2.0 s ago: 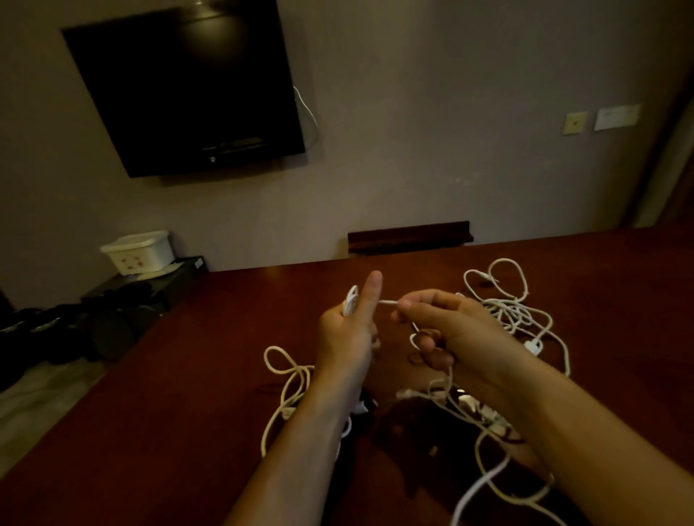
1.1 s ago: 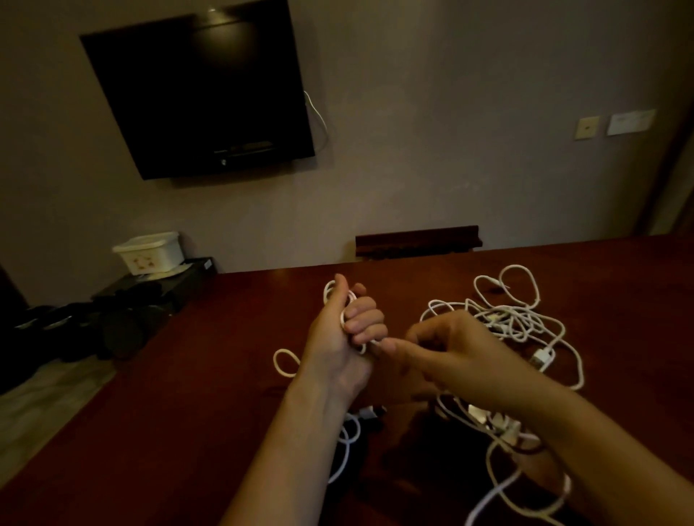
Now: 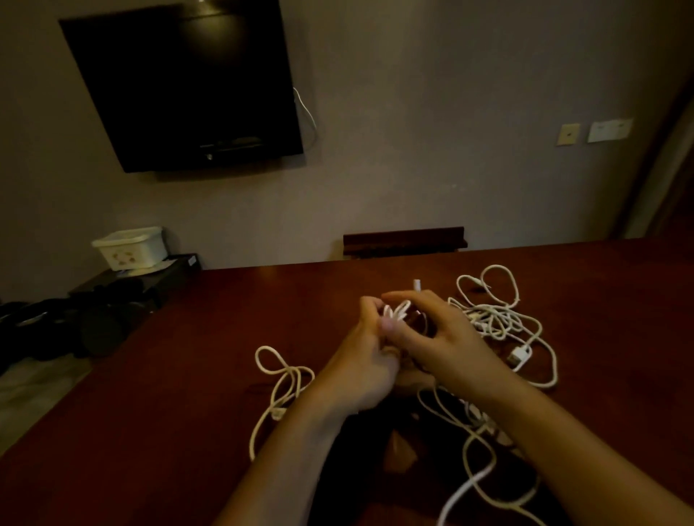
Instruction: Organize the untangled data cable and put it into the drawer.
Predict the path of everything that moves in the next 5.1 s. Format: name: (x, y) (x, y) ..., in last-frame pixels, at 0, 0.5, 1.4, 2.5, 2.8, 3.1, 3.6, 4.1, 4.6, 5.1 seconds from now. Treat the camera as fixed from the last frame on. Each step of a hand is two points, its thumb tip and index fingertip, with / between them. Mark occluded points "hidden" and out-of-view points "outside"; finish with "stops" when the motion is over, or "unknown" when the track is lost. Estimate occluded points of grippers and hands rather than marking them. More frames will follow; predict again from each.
white data cable: (396, 313) (411, 327) (382, 297) (386, 320) (375, 297) (387, 291) (382, 304) (384, 313) (404, 296) (382, 294)
left hand: (400, 340)/(400, 303) (425, 353)/(412, 296) (359, 276)/(375, 304) (372, 298)/(382, 327) (345, 287)/(369, 303) (357, 289)/(397, 292) (370, 290)/(399, 326) (399, 316)/(398, 347) (398, 293)/(411, 300) (373, 286)/(390, 287)
right hand: (385, 319)/(376, 295) (404, 303)/(409, 322) (411, 304)/(397, 313) (403, 311)/(400, 289) (387, 321)/(385, 315) (392, 314)/(384, 300) (394, 322)/(377, 309) (399, 327)/(379, 315) (406, 312)/(395, 306) (405, 309)/(395, 299)

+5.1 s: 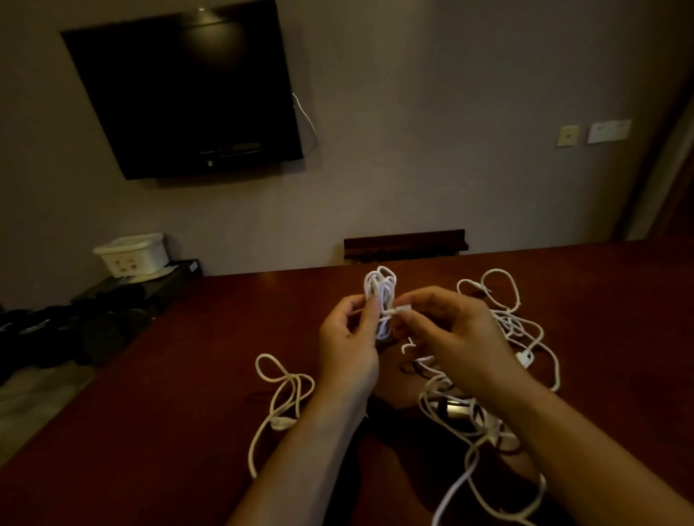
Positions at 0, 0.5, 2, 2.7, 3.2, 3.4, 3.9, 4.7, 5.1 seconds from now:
white data cable: (381, 300) (396, 310) (388, 322) (390, 311) (386, 304) (380, 306) (407, 332) (422, 362) (456, 515)
left hand: (372, 292)/(389, 294) (379, 297)/(407, 306) (390, 318)/(402, 316) (406, 308)/(408, 320) (395, 294)/(402, 307) (393, 297)/(384, 298) (429, 358)/(411, 313) (406, 376)/(404, 355) outside
right hand: (404, 315)/(394, 305) (406, 312)/(407, 288) (409, 318)/(402, 300) (405, 330)/(399, 304) (399, 320)/(403, 305) (393, 333)/(403, 317) (410, 308)/(405, 297) (445, 378)/(440, 352) outside/(501, 524)

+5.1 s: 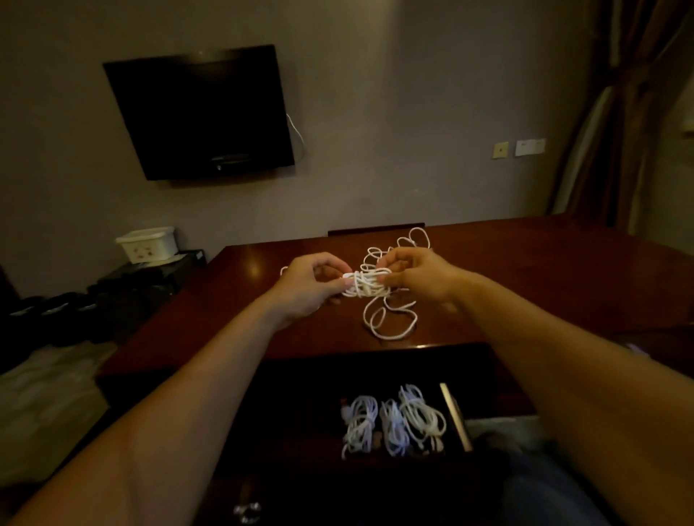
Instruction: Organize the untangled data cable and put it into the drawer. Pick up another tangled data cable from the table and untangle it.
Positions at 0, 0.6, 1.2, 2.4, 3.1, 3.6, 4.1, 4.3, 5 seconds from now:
white data cable: (367, 283) (338, 378) (326, 411) (326, 426) (326, 426) hidden hidden hidden hidden
white data cable: (284, 270) (284, 270) (284, 270) (284, 270) (284, 270) (339, 260) stops
tangled pile of white cables: (390, 304) (390, 304) (390, 304) (390, 304) (390, 304) (390, 247) (389, 247) (391, 248) (399, 250)
left hand: (351, 285)/(347, 278) (321, 373)/(320, 361) (325, 409)/(325, 395) (350, 312)/(340, 288) (373, 301)/(349, 268) (342, 257)/(344, 254) (335, 265)/(336, 266) (326, 259)/(331, 263) (336, 262)/(331, 260)
right hand: (380, 282)/(377, 274) (348, 384)/(349, 372) (343, 412)/(333, 413) (397, 306)/(386, 280) (370, 282)/(371, 262) (357, 277)/(357, 263) (360, 278)/(356, 277) (353, 281)/(354, 271) (363, 263)/(363, 268)

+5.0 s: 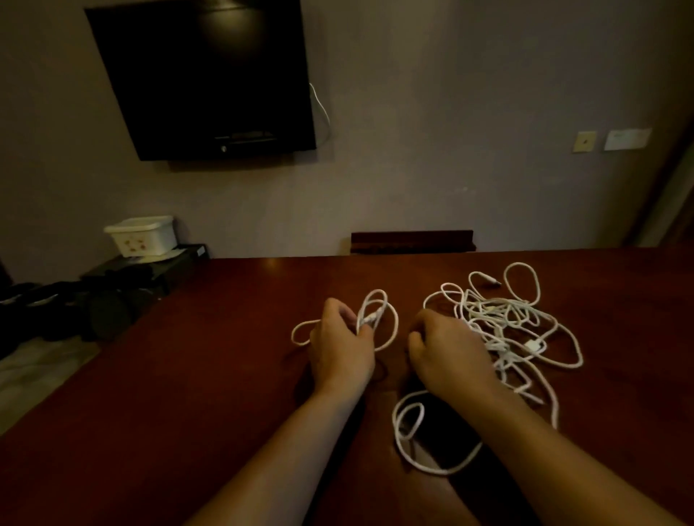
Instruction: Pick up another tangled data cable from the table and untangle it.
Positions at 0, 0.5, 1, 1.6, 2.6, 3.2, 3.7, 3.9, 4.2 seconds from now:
white data cable: (369, 320) (391, 303) (391, 313) (349, 326) (364, 321) (359, 314) (351, 307) (376, 303) (385, 304)
left hand: (367, 320)/(357, 318) (376, 296)/(383, 302) (357, 290)/(368, 297) (312, 283)/(325, 284) (351, 285)/(364, 292) (340, 282)/(362, 277) (345, 283)/(363, 262) (373, 274)/(401, 274) (382, 294)/(385, 294)
right hand: (414, 331)/(414, 338) (401, 302)/(390, 295) (413, 299)/(407, 288) (385, 335)/(379, 339) (394, 313)/(388, 301) (385, 320)/(379, 312) (371, 298)/(358, 317) (393, 295)/(382, 293) (403, 294)/(404, 286)

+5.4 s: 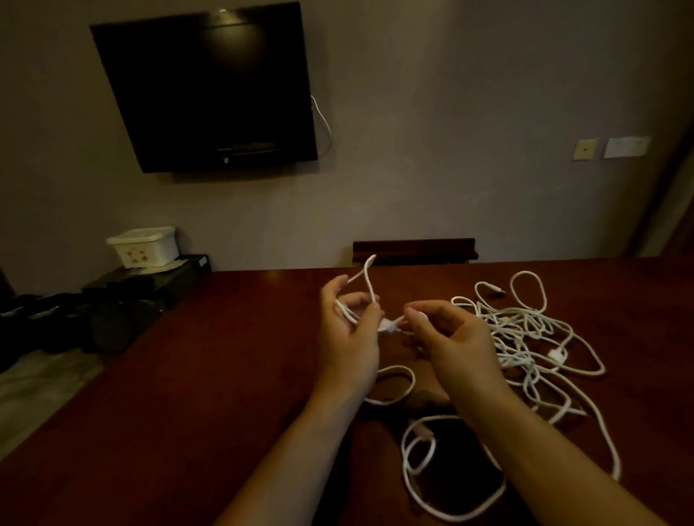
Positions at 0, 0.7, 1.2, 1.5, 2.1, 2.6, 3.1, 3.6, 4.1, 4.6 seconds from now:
white data cable: (376, 322) (377, 312) (386, 313) (379, 324) (359, 310) (344, 327) (362, 325) (366, 319) (361, 325) (373, 333)
left hand: (373, 296)/(357, 275) (405, 298)/(407, 323) (412, 306)/(407, 335) (409, 305)/(387, 350) (406, 300)/(384, 310) (314, 281)/(344, 301) (371, 304)/(390, 325) (379, 311)/(370, 319) (371, 313)/(396, 315) (362, 287)/(400, 318)
right hand: (410, 313)/(406, 306) (405, 314)/(393, 313) (415, 304)/(413, 315) (411, 319)/(411, 282) (389, 334)/(378, 322) (381, 334)/(372, 343) (396, 357)/(389, 337) (402, 325)/(399, 329) (383, 332)/(372, 328) (380, 336)/(372, 333)

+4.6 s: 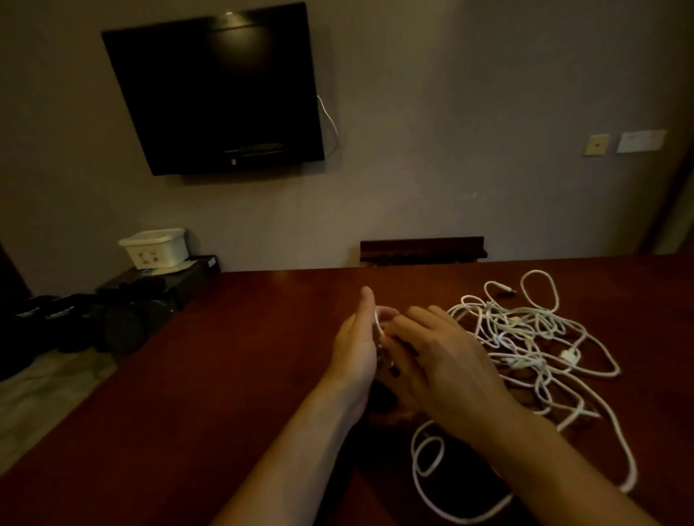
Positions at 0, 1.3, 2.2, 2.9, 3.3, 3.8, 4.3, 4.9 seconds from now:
white data cable: (381, 334) (373, 333) (360, 342) (377, 362) (380, 338) (330, 310) (345, 329) (345, 340)
left hand: (369, 288)/(408, 319) (351, 289)/(383, 304) (337, 287)/(370, 323) (383, 294)/(394, 339) (372, 290)/(391, 338) (356, 274)/(342, 298) (339, 296)/(359, 290) (328, 275)/(343, 305)
right hand: (388, 337)/(380, 334) (377, 356)/(367, 351) (374, 364)/(350, 328) (398, 351)/(395, 337) (402, 345)/(391, 294) (394, 324)/(387, 336) (361, 376)/(362, 381) (400, 347)/(396, 345)

